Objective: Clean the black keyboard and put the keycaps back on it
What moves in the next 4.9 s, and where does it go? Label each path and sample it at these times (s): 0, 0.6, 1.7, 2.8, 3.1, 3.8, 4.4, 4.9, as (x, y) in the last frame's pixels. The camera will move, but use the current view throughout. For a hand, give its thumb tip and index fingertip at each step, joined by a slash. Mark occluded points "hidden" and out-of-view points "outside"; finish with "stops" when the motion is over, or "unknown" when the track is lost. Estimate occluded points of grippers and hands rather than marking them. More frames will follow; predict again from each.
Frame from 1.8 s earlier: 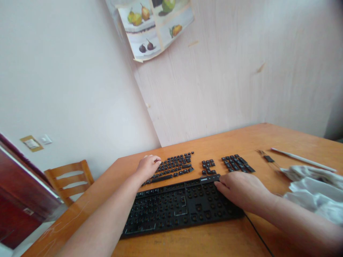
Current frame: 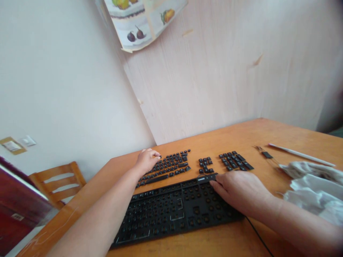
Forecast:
black keycap: (160, 157) (154, 187) (155, 189) (156, 190) (156, 190) (156, 190) hidden hidden
left hand: (159, 158)/(160, 158) (153, 189)/(154, 189) (155, 192)/(155, 192) (154, 192)/(154, 192) (155, 192)/(155, 194) (157, 194)/(155, 198) (155, 199)/(157, 203) (147, 203)/(159, 194)

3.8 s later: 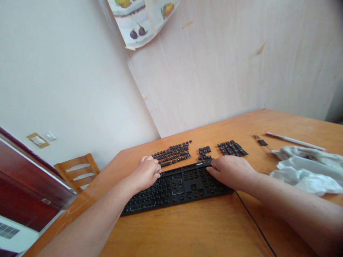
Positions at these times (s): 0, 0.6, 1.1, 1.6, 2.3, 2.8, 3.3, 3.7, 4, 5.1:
black keycap: hidden hidden hidden hidden hidden (170, 147) (170, 147) (167, 146) (166, 148) (166, 172)
left hand: (161, 176)/(159, 179) (159, 179)/(161, 183) (153, 182)/(163, 175) (152, 170)/(156, 167) (166, 147)/(167, 147) (169, 147)/(170, 146) (170, 147)/(170, 148) (168, 146)/(168, 145) (167, 150)/(166, 149) (165, 174)/(165, 174)

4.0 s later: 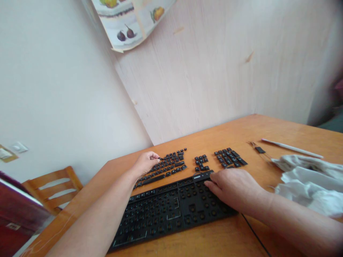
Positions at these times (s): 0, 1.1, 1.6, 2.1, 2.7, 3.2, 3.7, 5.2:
black keycap: (160, 158) (159, 188) (160, 188) (161, 188) hidden hidden (160, 188) (159, 188)
left hand: (161, 160)/(160, 160) (158, 191)/(159, 190) (159, 192)/(158, 191) (162, 194)/(161, 201) (157, 201)/(164, 196) (157, 195)/(162, 194) (158, 190)/(159, 191) (157, 190)/(159, 191)

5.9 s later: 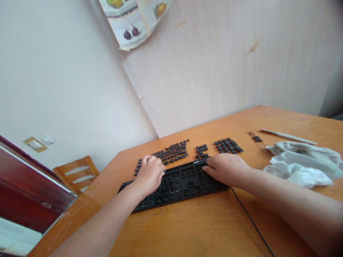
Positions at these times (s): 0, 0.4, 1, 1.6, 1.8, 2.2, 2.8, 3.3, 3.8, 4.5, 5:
left hand: (164, 172)/(164, 175) (164, 172)/(164, 176) (161, 173)/(164, 174) (163, 172)/(165, 175) (164, 172)/(165, 175) (159, 172)/(164, 172) (158, 175)/(166, 174) (159, 153)/(160, 152) (168, 145)/(170, 145) (170, 145)/(170, 145) (169, 142)/(168, 143)

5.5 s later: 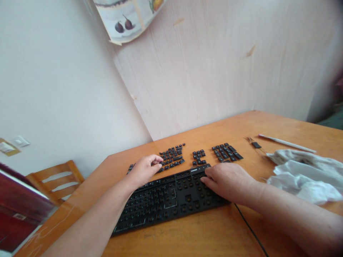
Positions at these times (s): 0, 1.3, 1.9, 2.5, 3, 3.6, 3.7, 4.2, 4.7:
black keycap: (161, 163) (161, 178) (163, 178) (163, 178) (163, 179) hidden hidden hidden hidden
left hand: (161, 166)/(163, 162) (161, 181)/(164, 183) (161, 180)/(163, 182) (163, 180)/(164, 184) (158, 184)/(166, 183) (161, 181)/(164, 184) (161, 180)/(164, 184) stops

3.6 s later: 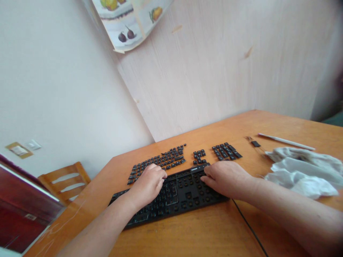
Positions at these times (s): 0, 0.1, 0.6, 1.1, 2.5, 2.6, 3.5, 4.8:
left hand: (163, 180)/(166, 182) (163, 179)/(166, 183) (164, 179)/(166, 183) (163, 180)/(166, 185) (160, 163)/(162, 163) (161, 158)/(163, 158) (170, 150)/(170, 150) (168, 151)/(170, 152)

